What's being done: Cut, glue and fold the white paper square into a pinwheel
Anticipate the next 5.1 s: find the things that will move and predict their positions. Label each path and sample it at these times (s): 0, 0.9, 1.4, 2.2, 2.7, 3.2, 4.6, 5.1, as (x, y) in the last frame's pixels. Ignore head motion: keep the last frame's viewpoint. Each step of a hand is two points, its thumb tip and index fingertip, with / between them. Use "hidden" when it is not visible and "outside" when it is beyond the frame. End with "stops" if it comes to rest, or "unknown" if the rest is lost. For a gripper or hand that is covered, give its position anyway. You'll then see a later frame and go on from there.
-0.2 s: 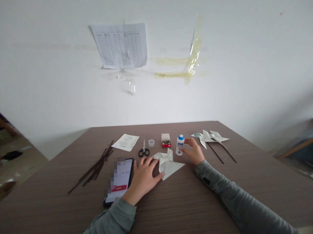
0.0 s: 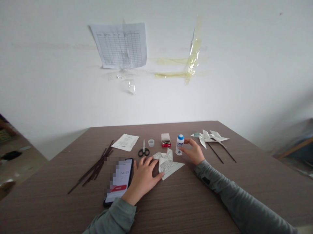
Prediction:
white glue bottle with blue top: (180, 146) (175, 139) (168, 137) (158, 134) (159, 137) stops
right hand: (178, 148)/(181, 143) (173, 142)/(176, 138) unknown

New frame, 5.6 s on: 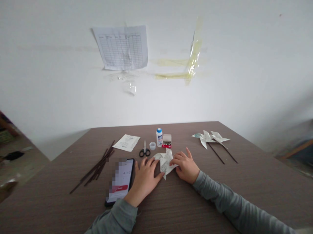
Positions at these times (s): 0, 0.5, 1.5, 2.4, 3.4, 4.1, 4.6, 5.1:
right hand: (178, 169)/(168, 168) (171, 165)/(171, 170) stops

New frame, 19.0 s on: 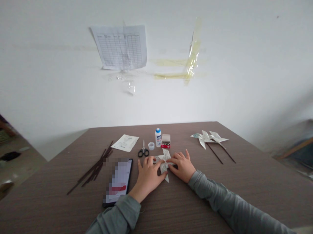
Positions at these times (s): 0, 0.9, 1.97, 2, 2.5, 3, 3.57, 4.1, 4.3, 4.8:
left hand: (162, 172)/(164, 162) (162, 172)/(164, 162) (163, 172)/(164, 161) (163, 172)/(164, 161) (164, 172)/(163, 163) (161, 172)/(163, 165) (157, 171)/(160, 159) (153, 169)/(156, 158) stops
right hand: (170, 165)/(164, 164) (170, 166)/(164, 162) (170, 166)/(163, 163) (170, 166)/(163, 163) (172, 164)/(164, 160) (174, 161)/(164, 159) (176, 150)/(168, 148) (168, 142)/(166, 144) (168, 142)/(165, 145) (170, 142)/(166, 141)

